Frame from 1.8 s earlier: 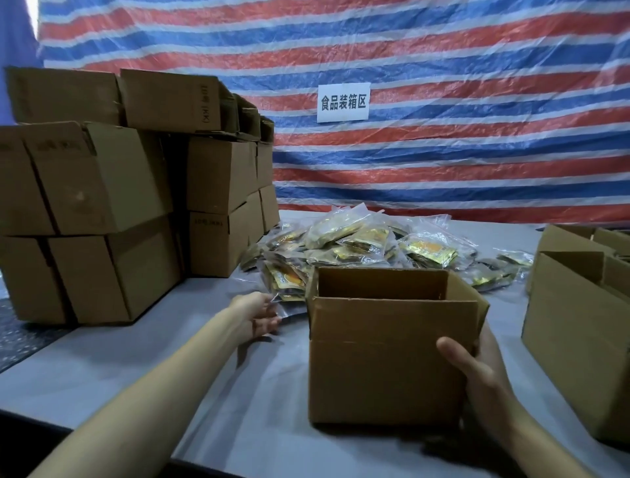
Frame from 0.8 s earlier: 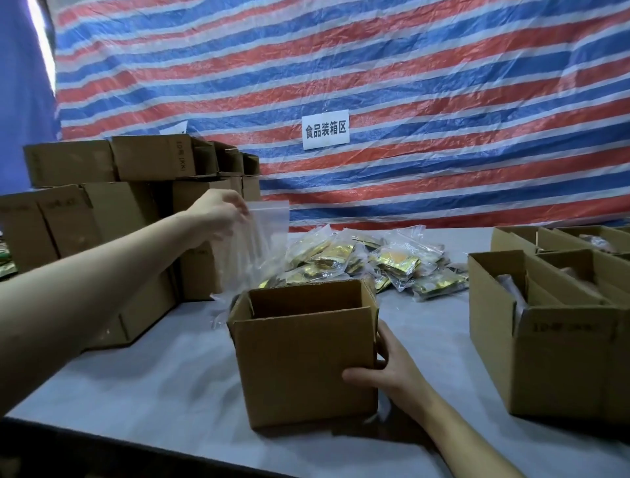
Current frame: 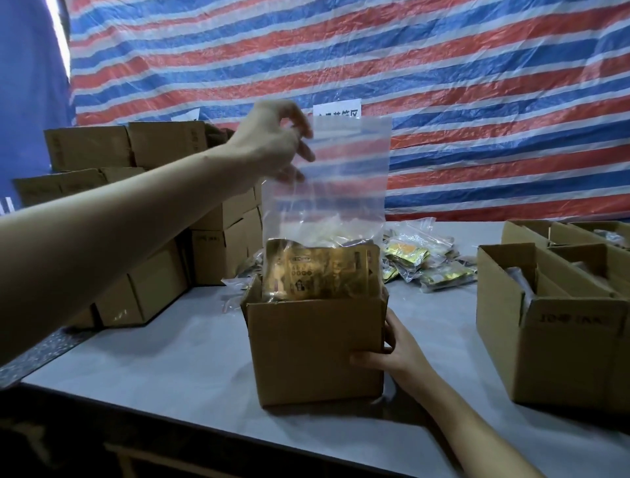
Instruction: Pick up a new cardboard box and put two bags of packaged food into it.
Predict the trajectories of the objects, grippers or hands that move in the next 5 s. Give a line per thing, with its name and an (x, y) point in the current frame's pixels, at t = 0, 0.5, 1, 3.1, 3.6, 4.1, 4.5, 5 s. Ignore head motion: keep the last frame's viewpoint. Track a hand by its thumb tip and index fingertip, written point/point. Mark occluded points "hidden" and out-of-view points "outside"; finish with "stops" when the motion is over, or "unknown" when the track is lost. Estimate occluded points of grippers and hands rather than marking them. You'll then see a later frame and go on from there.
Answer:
open brown cardboard box: (317, 345) (315, 342) (315, 338) (309, 343) (317, 343) (375, 314) (375, 317) (369, 319)
clear bag of gold food packets: (323, 232) (318, 248) (334, 279) hidden hidden hidden hidden hidden
left hand: (299, 127)/(308, 133) (305, 162)/(311, 175) (310, 263)/(313, 267) unknown
right hand: (350, 359)/(359, 304) (351, 357)/(359, 304) (351, 358)/(360, 305) (348, 362)/(357, 306) (354, 362)/(361, 308) (398, 340)/(409, 297) stops

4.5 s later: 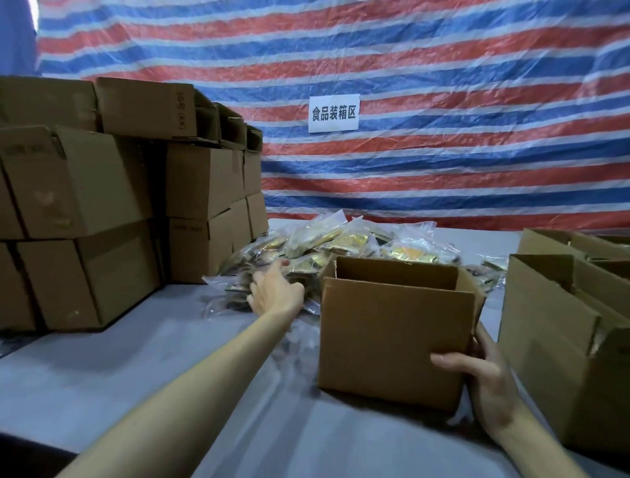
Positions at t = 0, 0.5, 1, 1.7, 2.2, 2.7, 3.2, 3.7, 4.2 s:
open brown cardboard box: (396, 333) (389, 336) (387, 339) (390, 337) (391, 338) (380, 350) (372, 359) stops
clear bag of yellow-orange food packets: hidden (344, 241) (350, 244) (279, 283) (288, 322) (271, 315) (309, 243) (351, 181) (382, 232)
left hand: (294, 286)/(289, 262) (365, 255)/(349, 232) (337, 228)/(337, 236) (251, 297)/(258, 300) (291, 333)/(284, 328) (281, 244)/(282, 253) (308, 141)/(307, 152) (351, 28)/(348, 40) (374, 101)/(370, 111)
right hand: (435, 370)/(434, 313) (435, 370)/(428, 311) (438, 370)/(429, 309) (437, 367)/(427, 312) (432, 370)/(426, 318) (430, 380)/(416, 322) (425, 384)/(408, 323) stops

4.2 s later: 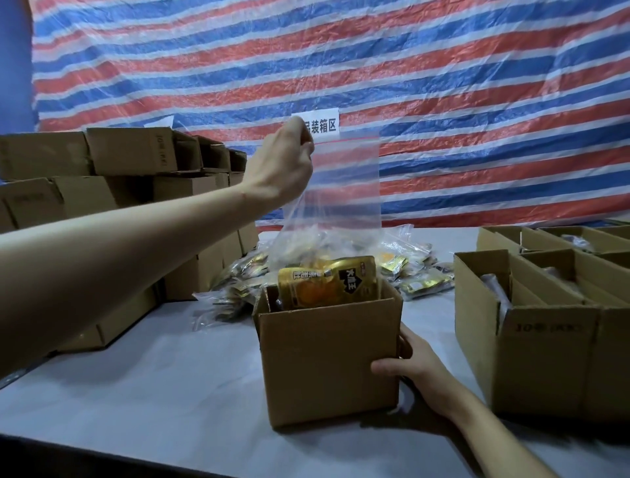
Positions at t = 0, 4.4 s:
open brown cardboard box: (332, 355) (395, 344)
left hand: (308, 142)/(307, 149) (376, 288)/(352, 323)
right hand: (370, 369)/(364, 320) (382, 391)/(467, 344)

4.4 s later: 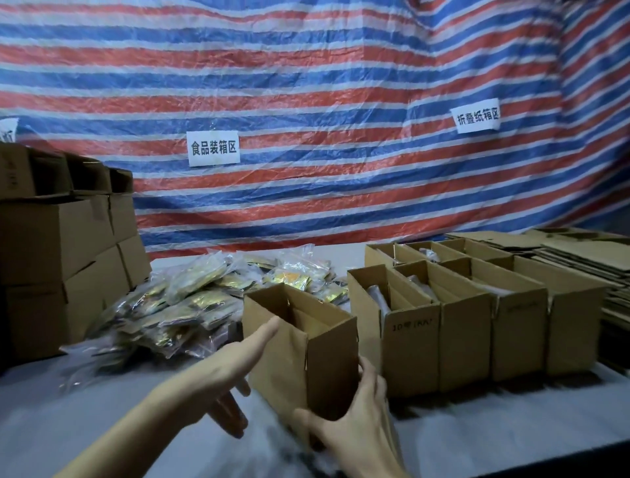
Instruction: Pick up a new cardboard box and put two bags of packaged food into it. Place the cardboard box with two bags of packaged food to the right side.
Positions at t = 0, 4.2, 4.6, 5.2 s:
open brown cardboard box: (303, 360) hidden hidden (352, 277)
right hand: (294, 408)/(360, 347) (315, 343)/(316, 350) (317, 340)/(319, 349) (310, 351)/(315, 358)

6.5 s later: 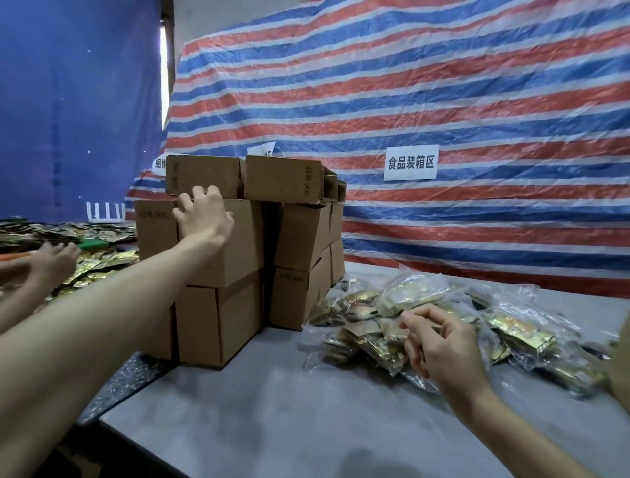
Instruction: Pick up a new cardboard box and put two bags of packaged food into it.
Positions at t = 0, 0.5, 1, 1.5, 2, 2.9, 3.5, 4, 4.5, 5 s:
open brown cardboard box: (224, 248) (229, 250) (235, 253) (450, 382) (517, 419) (594, 413) (566, 429) (544, 441) (536, 438) (535, 438)
clear bag of black and gold food packets: hidden hidden hidden hidden hidden (404, 346) (401, 343) (412, 345) (420, 359) (420, 373)
right hand: (403, 315)/(400, 333) (403, 306)/(401, 325) (420, 303)/(416, 322) (518, 360)/(531, 330) (575, 449)/(558, 387) outside/(620, 423) unknown

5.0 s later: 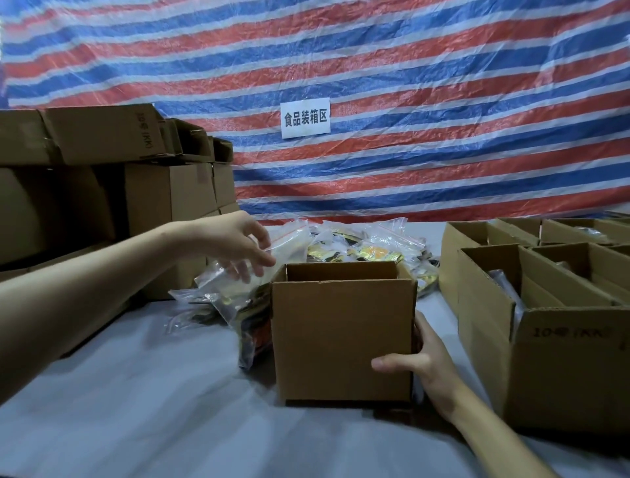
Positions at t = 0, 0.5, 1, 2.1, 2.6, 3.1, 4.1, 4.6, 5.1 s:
open brown cardboard box: (344, 335) (340, 335) (337, 338) (330, 342) (330, 347) (330, 347) (330, 348) (328, 350) (334, 346)
clear bag of black and gold food packets: (254, 306) (258, 237) (298, 187) (321, 258) (327, 279) (329, 273) (368, 292) (378, 296) hidden
left hand: (274, 259)/(267, 259) (263, 150)/(257, 155) (290, 67)/(281, 71) (344, 198)/(337, 202) (344, 231)/(334, 253) (333, 235)/(325, 262) (350, 300)/(344, 301) (374, 293)/(372, 300) (374, 277)/(361, 301)
right hand: (375, 375)/(381, 309) (372, 378)/(373, 314) (370, 380)/(370, 316) (367, 382)/(366, 318) stops

